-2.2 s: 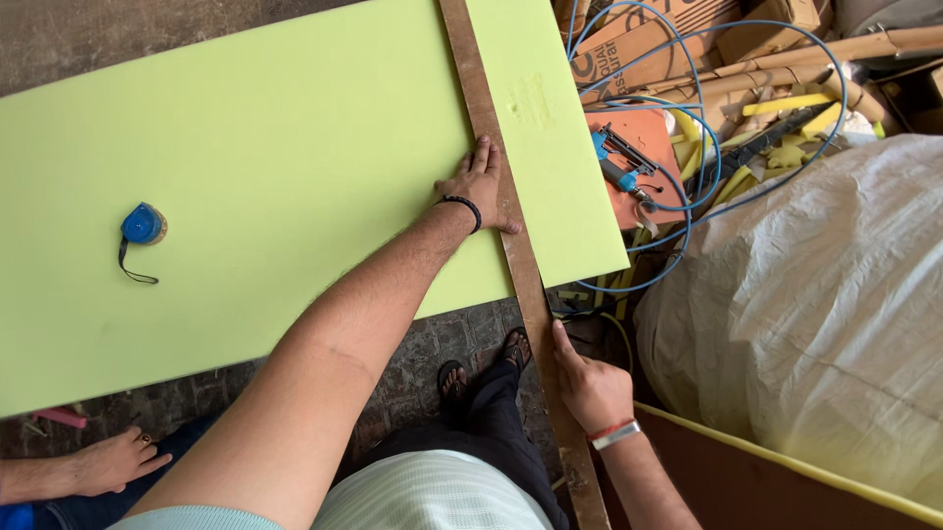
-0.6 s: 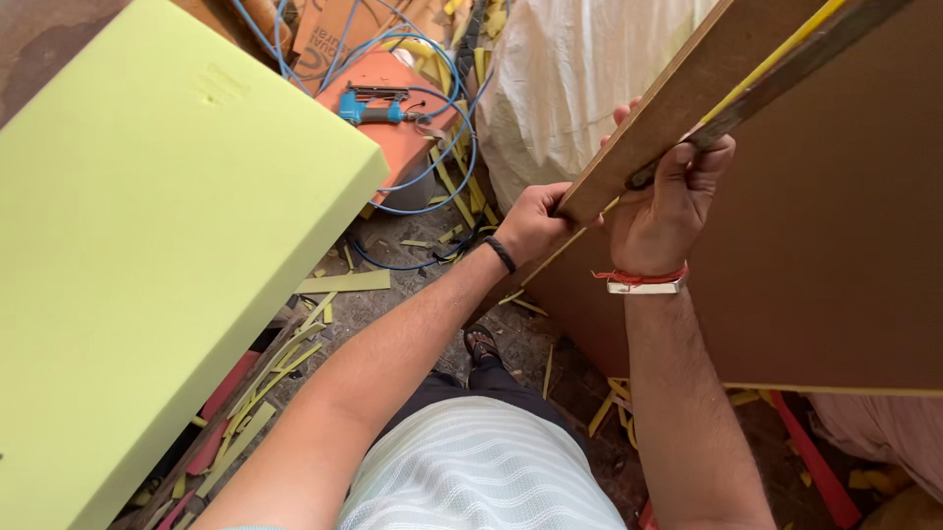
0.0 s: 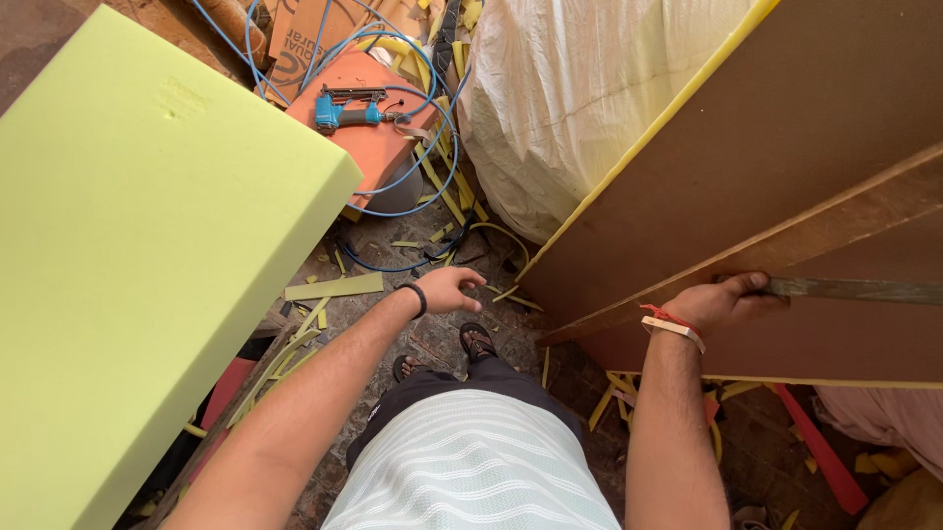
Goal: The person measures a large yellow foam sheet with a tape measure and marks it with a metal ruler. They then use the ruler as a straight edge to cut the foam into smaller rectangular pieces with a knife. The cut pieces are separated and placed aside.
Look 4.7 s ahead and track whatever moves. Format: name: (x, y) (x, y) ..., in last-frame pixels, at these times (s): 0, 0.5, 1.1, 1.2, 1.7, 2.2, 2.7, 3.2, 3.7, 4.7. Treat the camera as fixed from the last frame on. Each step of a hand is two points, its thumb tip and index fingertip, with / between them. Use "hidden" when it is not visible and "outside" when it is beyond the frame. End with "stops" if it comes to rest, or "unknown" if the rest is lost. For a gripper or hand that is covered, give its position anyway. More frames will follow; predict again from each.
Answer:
large yellow-green foam sheet: (103, 280) (103, 280) (103, 280) (103, 280) (103, 280) (8, 469) outside outside outside (0, 330)
blue tape measure: outside outside outside outside outside outside outside outside outside (109, 270)
long wooden straightedge: (766, 253) (672, 301) hidden hidden hidden hidden hidden hidden hidden hidden
thin metal cutting blade: (847, 290) (802, 221) (263, 223) (225, 251) (155, 257) (111, 239) (57, 219) outside (250, 288) (438, 177)
left hand: (480, 311)/(484, 281) (423, 304)/(420, 289) (204, 369)/(188, 376) (178, 367)/(147, 383) (204, 361)/(183, 351) (46, 385)/(37, 362) outside outside outside (266, 300)/(269, 305)
right hand: (763, 284)/(783, 294) (762, 221)/(781, 217) (317, 258)/(322, 265) (284, 271)/(288, 283) (208, 240)/(212, 241) (183, 225)/(196, 211) (89, 194)/(101, 159) outside (274, 290)/(288, 282) (408, 152)/(415, 150)

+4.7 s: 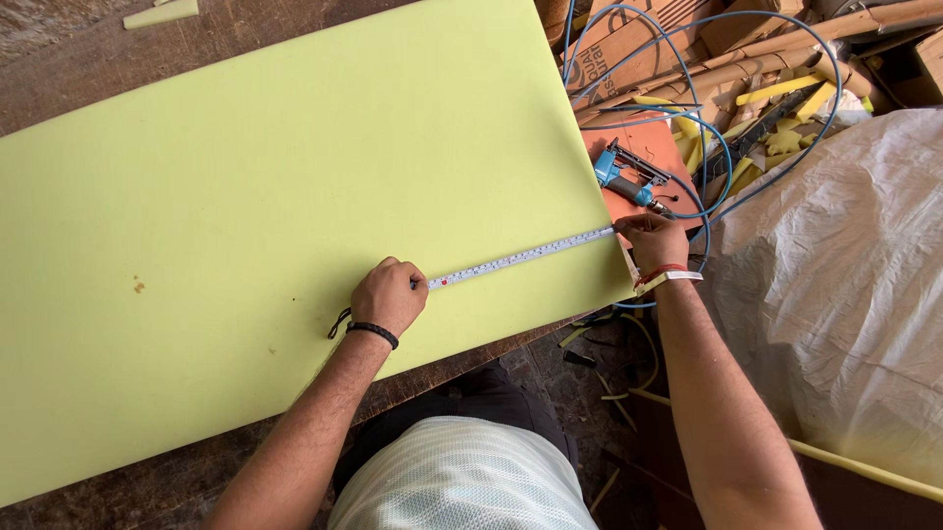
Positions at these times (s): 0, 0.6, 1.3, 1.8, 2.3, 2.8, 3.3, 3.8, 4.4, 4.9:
blue tape measure: (410, 284) (424, 284) (436, 285) (437, 285) (439, 284) (438, 283) (438, 284) (438, 283) (416, 134) (394, 118)
thin metal cutting blade: (631, 262) (625, 247) (562, 331) (559, 333) (559, 335) (560, 336) (559, 338) (566, 350) (570, 270) (557, 251)
left hand: (418, 283)/(417, 288) (436, 287)/(428, 279) (449, 288)/(440, 287) (450, 287)/(440, 286) (452, 286)/(441, 284) (452, 282)/(442, 283) (450, 282)/(440, 283) (453, 284)/(443, 285) (425, 144)/(428, 147) (401, 147)/(401, 152)
right hand: (620, 223)/(624, 223) (615, 288)/(608, 285) (573, 372)/(575, 328) (568, 373)/(569, 336) (569, 375)/(566, 334) (569, 375)/(566, 334) (568, 373)/(565, 335) (574, 389)/(570, 349) (567, 244)/(555, 236) (540, 221)/(549, 200)

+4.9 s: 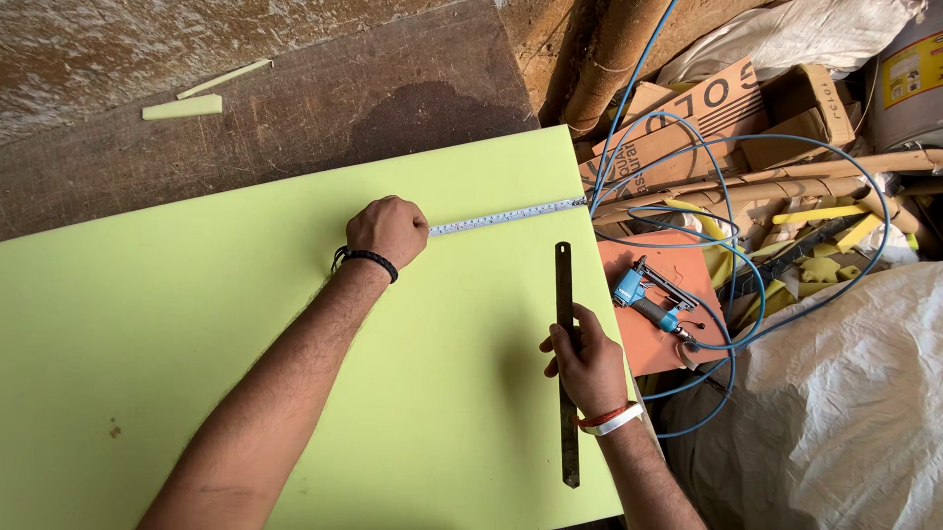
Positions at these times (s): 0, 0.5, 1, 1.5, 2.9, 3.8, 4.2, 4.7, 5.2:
blue tape measure: (411, 233) (423, 232) (425, 233) (425, 234) (427, 236) (429, 247) (428, 248) (331, 333) (302, 393)
thin metal cutting blade: (567, 364) (557, 345) (553, 346) (550, 345) (562, 373) (637, 241) (635, 241) (609, 336) outside
left hand: (416, 227)/(416, 230) (446, 236)/(438, 239) (456, 238)/(447, 239) (460, 239)/(451, 239) (459, 238)/(449, 239) (457, 247)/(449, 248) (455, 247)/(447, 247) (379, 302)/(370, 292) (431, 331)/(432, 294)
right hand: (553, 330)/(564, 305) (546, 304)/(546, 264) (541, 305)/(540, 265) (540, 304)/(538, 264) (544, 321)/(544, 282) (608, 212)/(615, 229) (607, 211)/(613, 226) (571, 323)/(586, 306) (633, 520)/(639, 518)

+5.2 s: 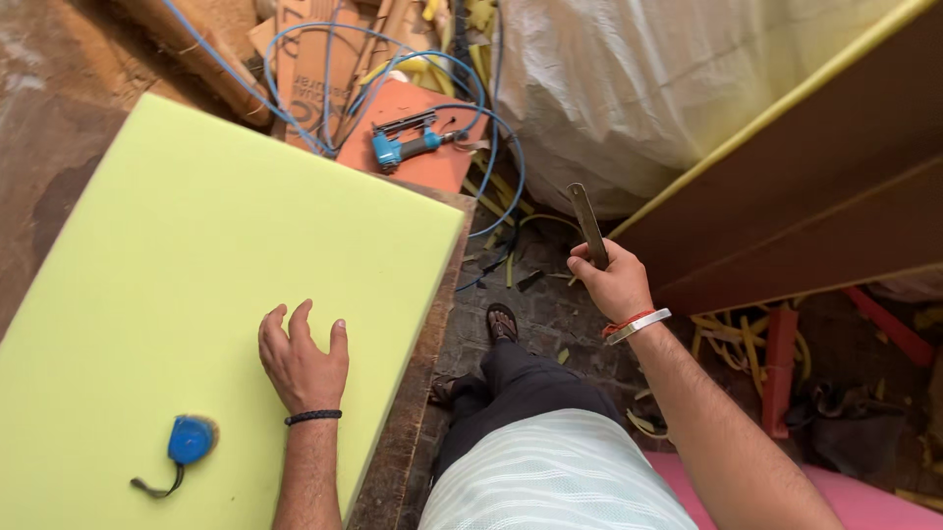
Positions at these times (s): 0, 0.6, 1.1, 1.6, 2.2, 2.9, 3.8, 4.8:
long wooden straightedge: (810, 224) (863, 162) (575, 199) (367, 263) (326, 262) (350, 282) (357, 286) (305, 252)
thin metal cutting blade: (597, 250) (835, 176) (557, 202) (509, 260) (504, 303) (498, 322) (495, 319) (329, 201)
left hand: (338, 328)/(305, 307) (472, 326)/(463, 312) (585, 288)/(550, 260) (306, 227)/(348, 251) (310, 244)/(250, 242) (326, 259)/(249, 254) (431, 302)/(405, 214) (322, 242)/(242, 243)
right hand: (572, 261)/(577, 257) (789, 170)/(842, 173) (531, 222)/(538, 188) (493, 266)/(493, 265) (497, 302)/(501, 293) (479, 320)/(486, 324) (473, 317)/(474, 326) (279, 201)/(298, 184)

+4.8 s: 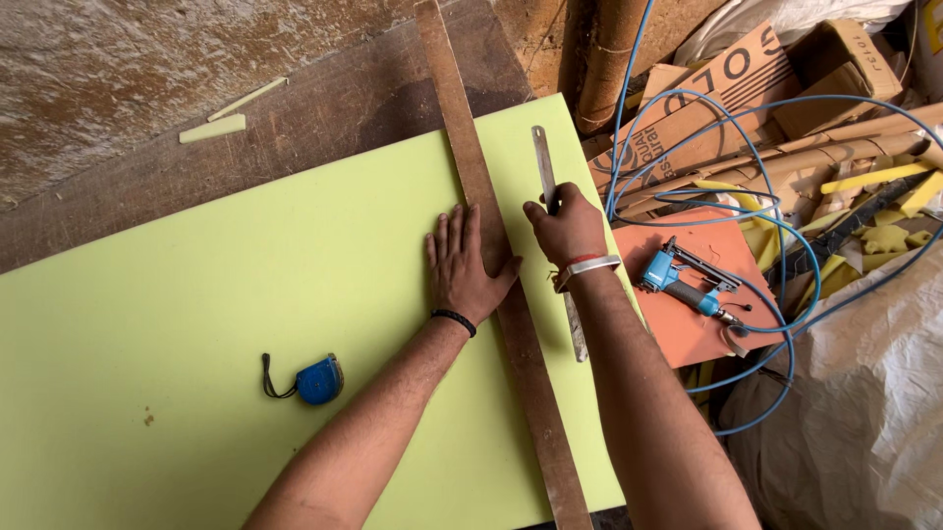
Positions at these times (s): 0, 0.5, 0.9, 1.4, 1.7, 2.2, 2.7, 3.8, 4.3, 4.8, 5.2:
long wooden straightedge: (505, 280) (498, 282) (496, 294) (509, 297) (514, 281) (523, 278) (523, 277) (524, 349) (526, 362) (527, 317) (523, 288)
thin metal cutting blade: (558, 240) (551, 234) (550, 246) (555, 235) (539, 221) (498, 151) (505, 179) (549, 385) (590, 526) (562, 299) (500, 151)
left hand: (518, 260)/(471, 203) (516, 287)/(473, 223) (516, 283)/(471, 217) (502, 306)/(478, 203) (513, 302)/(485, 204) (521, 309)/(494, 230) (518, 301)/(495, 200) (509, 320)/(490, 221) (503, 303)/(484, 206) (527, 332)/(501, 239) (543, 383)/(522, 292)
right hand: (527, 205)/(552, 203) (515, 215)/(543, 209) (537, 254)/(562, 209) (565, 323)/(580, 307) (571, 285)/(571, 276) (517, 207)/(516, 171) (516, 227)/(516, 191) (565, 449)/(561, 405) outside (581, 379)/(591, 345) (520, 209)/(521, 175)

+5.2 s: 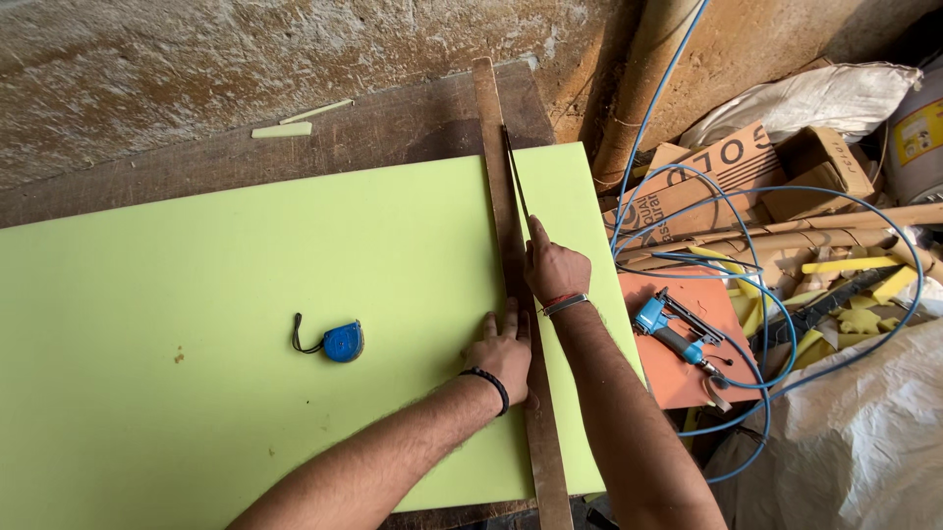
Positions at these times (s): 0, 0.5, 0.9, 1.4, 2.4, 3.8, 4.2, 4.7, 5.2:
blue tape measure: (343, 343) (343, 343) (343, 343) (343, 343) (401, 329) outside (506, 522) (309, 308) (207, 220)
long wooden straightedge: (523, 317) (521, 306) (514, 334) (521, 371) (594, 338) outside outside hidden hidden
thin metal cutting blade: (519, 191) (516, 217) (530, 340) (560, 514) (640, 404) outside outside (560, 328) (426, 193)
left hand: (531, 410)/(521, 321) (530, 418)/(523, 341) (513, 366)/(508, 274) (515, 322)/(506, 251) (443, 287)/(452, 289) (534, 472)/(537, 452) (490, 445)/(491, 435) (341, 290)/(342, 279) (268, 225)/(259, 210)
right hand: (530, 246)/(535, 215) (526, 250)/(521, 221) (537, 381)/(533, 343) outside (624, 485)/(616, 485) outside outside (553, 390)/(545, 394) (468, 218)/(471, 202)

